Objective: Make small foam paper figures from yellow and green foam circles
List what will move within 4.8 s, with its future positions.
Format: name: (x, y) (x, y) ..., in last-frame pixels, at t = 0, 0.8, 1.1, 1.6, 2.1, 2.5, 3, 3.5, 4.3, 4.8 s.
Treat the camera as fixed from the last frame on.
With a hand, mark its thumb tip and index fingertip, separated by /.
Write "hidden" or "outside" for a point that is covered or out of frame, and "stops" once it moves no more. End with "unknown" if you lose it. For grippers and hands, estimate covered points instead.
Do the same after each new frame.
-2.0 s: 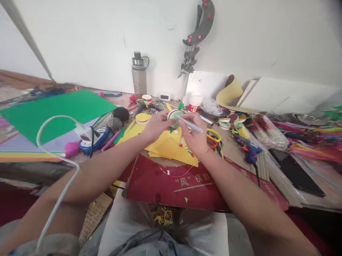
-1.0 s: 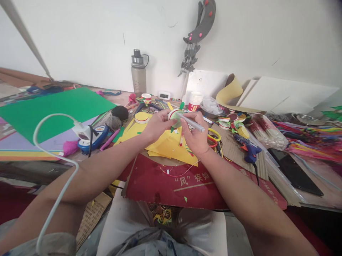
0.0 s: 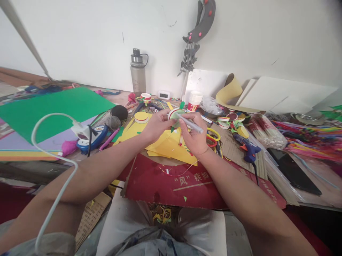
round light green foam figure with tabs: (176, 117) (175, 116) (175, 116) (175, 114) (175, 113) (174, 112) (173, 111) stops
grey marker pen: (191, 124) (196, 122) (196, 121) (197, 121) (197, 120) (196, 119) (196, 121) (194, 121) (192, 124) (190, 125)
left hand: (181, 122)/(178, 117) (180, 120)/(178, 115) (180, 120)/(178, 114) (179, 118)/(178, 111) (178, 116)/(177, 109) (178, 115)/(177, 109) (177, 114)/(174, 108) (176, 112)/(173, 107) (174, 110)/(172, 105) (174, 110)/(171, 104)
right hand: (181, 120)/(180, 118) (184, 117)/(185, 116) (186, 117)/(185, 116) (186, 116)/(187, 116) (187, 116)/(187, 116) (188, 115)/(187, 116) (187, 116)/(187, 116) (186, 118)/(186, 117) (183, 119)/(183, 119) (181, 121)/(180, 121)

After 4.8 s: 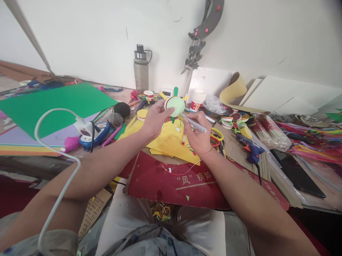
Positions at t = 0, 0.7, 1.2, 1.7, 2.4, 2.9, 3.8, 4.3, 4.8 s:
round light green foam figure with tabs: (175, 107) (176, 106) (176, 107) (179, 110) (180, 111) (183, 114) stops
grey marker pen: (194, 124) (192, 125) (202, 119) (204, 119) (207, 118) (202, 120) (200, 121) (198, 122) (198, 123)
left hand: (178, 108)/(175, 102) (178, 108)/(175, 102) (177, 105)/(176, 103) (175, 103)/(178, 105) (177, 106)/(180, 107) (181, 109)/(182, 110) (183, 111)/(184, 111) stops
right hand: (185, 120)/(184, 120) (181, 121)/(181, 122) (191, 115)/(192, 114) (191, 114)/(193, 112) (194, 113)/(195, 112) (188, 115)/(188, 114) (187, 116)/(187, 116) (185, 118)/(185, 118) (183, 119)/(183, 122)

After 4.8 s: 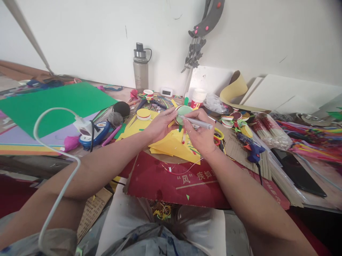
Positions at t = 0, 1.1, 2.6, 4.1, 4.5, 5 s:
grey marker pen: (198, 122) (200, 124) (202, 123) (206, 115) (203, 116) (202, 118)
left hand: (181, 110)/(182, 112) (180, 109)/(183, 110) (177, 106)/(181, 106) (174, 104)/(177, 105) (173, 105)/(176, 105) (174, 106)/(178, 109)
right hand: (183, 118)/(183, 121) (183, 120)/(184, 124) (184, 120)/(188, 123) (193, 111)/(193, 110) (191, 111)/(191, 110) (190, 112)/(189, 113)

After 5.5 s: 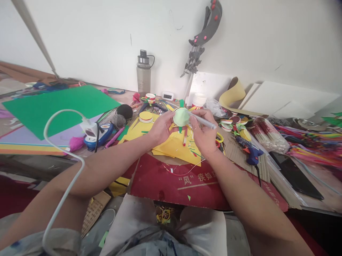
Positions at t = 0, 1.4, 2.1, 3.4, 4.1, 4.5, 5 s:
right hand: (191, 115)/(191, 116) (190, 116)/(190, 117) (190, 116)/(190, 117) (189, 118)/(188, 118) (185, 120)/(185, 122) (189, 118)/(189, 121) (189, 117)/(189, 119)

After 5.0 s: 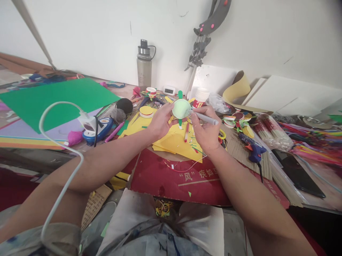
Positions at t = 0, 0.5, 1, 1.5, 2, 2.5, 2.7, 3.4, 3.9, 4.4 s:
left hand: (178, 102)/(178, 104) (179, 103)/(178, 106) (180, 103)/(178, 106) (182, 106)/(179, 109) (182, 105)/(181, 108) (184, 107)/(181, 110) (182, 106)/(179, 109) (181, 104)/(180, 108) (179, 102)/(179, 105) (182, 107)/(181, 110)

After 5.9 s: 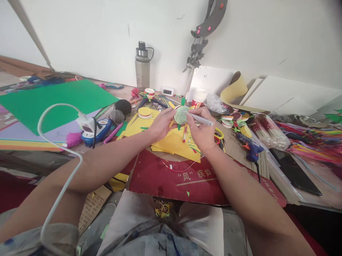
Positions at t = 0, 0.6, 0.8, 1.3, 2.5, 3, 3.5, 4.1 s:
round light green foam figure with tabs: (182, 114) (177, 112) (176, 110) (175, 110) (162, 100) (157, 95) (159, 96) (169, 102)
grey marker pen: (200, 119) (206, 114) (205, 113) (203, 115) (196, 115) (192, 118) (190, 121) hidden
left hand: (181, 109)/(178, 112) (172, 105)/(176, 106) (170, 104)/(174, 104) (171, 103)/(174, 101) (157, 95)/(160, 95) (152, 92)/(148, 92) (153, 89)/(153, 90) (166, 94)/(162, 97)
right hand: (187, 114)/(187, 116) (196, 108)/(195, 111) (196, 108)/(195, 110) (190, 109)/(191, 112) (191, 115)/(189, 111) (187, 118)/(184, 112) (182, 118)/(179, 118) (167, 133)/(169, 125)

